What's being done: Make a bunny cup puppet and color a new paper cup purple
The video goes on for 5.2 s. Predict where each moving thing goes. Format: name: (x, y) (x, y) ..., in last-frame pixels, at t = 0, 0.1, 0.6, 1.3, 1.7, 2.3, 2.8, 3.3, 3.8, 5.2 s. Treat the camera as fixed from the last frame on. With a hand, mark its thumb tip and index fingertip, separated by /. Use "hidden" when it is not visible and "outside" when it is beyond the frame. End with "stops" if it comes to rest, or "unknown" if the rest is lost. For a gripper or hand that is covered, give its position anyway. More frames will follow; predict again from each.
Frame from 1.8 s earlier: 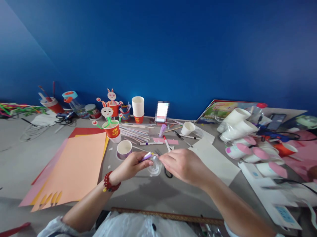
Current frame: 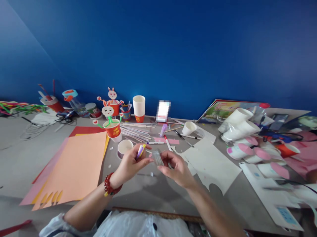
bundle of purple, yellow and white straws: (141, 152) (143, 153) (142, 152) (141, 156) (141, 160) (140, 159) (143, 161) (148, 165) (149, 166) (149, 168)
roll of clear tape: (158, 158) (157, 159) (157, 158) (160, 156) (164, 159) (165, 160) hidden hidden hidden hidden
left hand: (152, 157)/(150, 150) (154, 159)/(151, 152) (150, 152)/(148, 157) (151, 157)/(149, 161) (150, 151)/(147, 155) (148, 150)/(151, 156) (148, 149)/(155, 151) (154, 155)/(153, 165) (155, 156)/(155, 167) (155, 157)/(156, 163)
right hand: (159, 166)/(160, 162) (160, 167)/(160, 163) (158, 162)/(161, 159) (158, 159)/(158, 154) (161, 156)/(161, 160) (161, 158)/(162, 161) (166, 155)/(166, 160) (162, 155)/(164, 159) (159, 154)/(163, 158) (160, 162)/(166, 166)

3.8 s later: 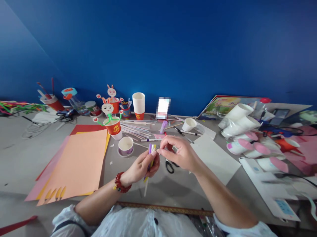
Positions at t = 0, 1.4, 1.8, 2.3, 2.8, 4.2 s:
right hand: (160, 149)/(164, 153) (160, 157)/(167, 161) (159, 157)/(164, 161) (159, 156)/(164, 159) (156, 149)/(160, 152) (156, 151)/(162, 152)

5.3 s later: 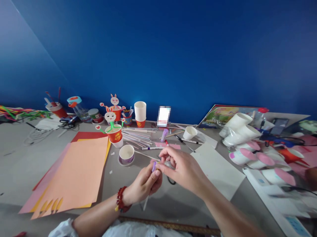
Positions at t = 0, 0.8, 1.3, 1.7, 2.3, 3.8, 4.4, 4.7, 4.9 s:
roll of clear tape: (168, 165) (168, 164) hidden hidden hidden hidden (167, 179) stops
left hand: (159, 169)/(157, 179) (157, 167)/(156, 177) (158, 168)/(156, 181) (161, 167)/(158, 179) (162, 168)/(159, 176) (161, 176)/(158, 178) stops
right hand: (158, 164)/(162, 162) (159, 163)/(160, 162) (159, 165)/(159, 165) (160, 163)/(161, 165) (158, 162)/(160, 162) (161, 165)/(164, 167) (162, 170)/(164, 171) (160, 168)/(165, 172) (160, 168)/(164, 171)

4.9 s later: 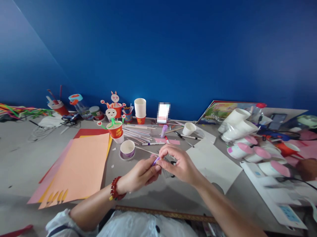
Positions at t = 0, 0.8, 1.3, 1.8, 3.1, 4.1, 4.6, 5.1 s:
bundle of purple, yellow and white straws: (155, 163) (153, 160) (156, 160) (160, 166) (158, 162) (156, 160) stops
roll of clear tape: (166, 169) (163, 160) (161, 157) (158, 156) (157, 157) (157, 155) hidden hidden
left hand: (160, 165)/(157, 173) (158, 158)/(158, 166) (158, 159)/(158, 169) (162, 167)/(160, 177) (159, 164)/(160, 173) (160, 161)/(160, 170) (160, 160)/(161, 163) (161, 162)/(163, 166)
right hand: (159, 159)/(163, 162) (162, 153)/(162, 151) (166, 155)/(165, 160) (159, 157)/(162, 160) (162, 162)/(162, 159) (160, 158)/(160, 156) (160, 155)/(162, 158) (160, 155)/(162, 157)

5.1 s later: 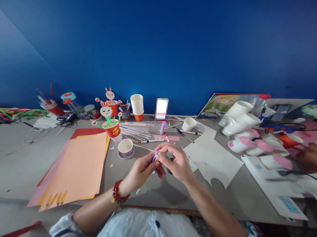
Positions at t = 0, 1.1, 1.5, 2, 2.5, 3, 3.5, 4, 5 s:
bundle of purple, yellow and white straws: (154, 160) (159, 167) (161, 171) (159, 168) (155, 172) (148, 166) (149, 170) (157, 177) (153, 162)
roll of clear tape: hidden (159, 159) (156, 161) (154, 156) (154, 161) (157, 162) (159, 157) (158, 165) (156, 155)
left hand: (159, 162)/(162, 165) (163, 169)/(160, 179) (165, 175)/(157, 186) (162, 171)/(156, 182) (158, 175)/(157, 185) (150, 169)/(151, 179) (151, 174)/(152, 183) (158, 181)/(159, 189) (155, 164)/(157, 174)
right hand: (158, 154)/(160, 157) (160, 153)/(167, 163) (156, 161)/(161, 162) (153, 156)/(158, 157) (163, 166)/(154, 154) (162, 171)/(161, 161) (160, 165)/(163, 162) (159, 162)/(159, 158) (160, 149)/(155, 148)

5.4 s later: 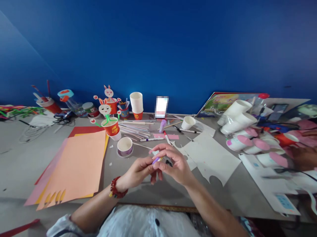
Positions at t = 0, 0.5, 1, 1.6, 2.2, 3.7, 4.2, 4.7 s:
bundle of purple, yellow and white straws: (155, 161) (153, 160) (154, 157) (159, 168) (159, 167) stops
roll of clear tape: (155, 154) hidden hidden (161, 154) (159, 150) (162, 146) (159, 147) (159, 147)
left hand: (158, 165)/(160, 174) (157, 163)/(159, 166) (156, 159)/(158, 164) (160, 169)/(164, 171) (161, 169)/(158, 179) (160, 168)/(160, 175) (162, 168)/(159, 177) (161, 167)/(157, 176)
right hand: (156, 163)/(155, 160) (155, 156)/(157, 159) (156, 154)/(156, 157) (162, 153)/(168, 163) (159, 155)/(160, 155) (159, 152)/(164, 153) (158, 152)/(160, 153) (157, 152)/(160, 152)

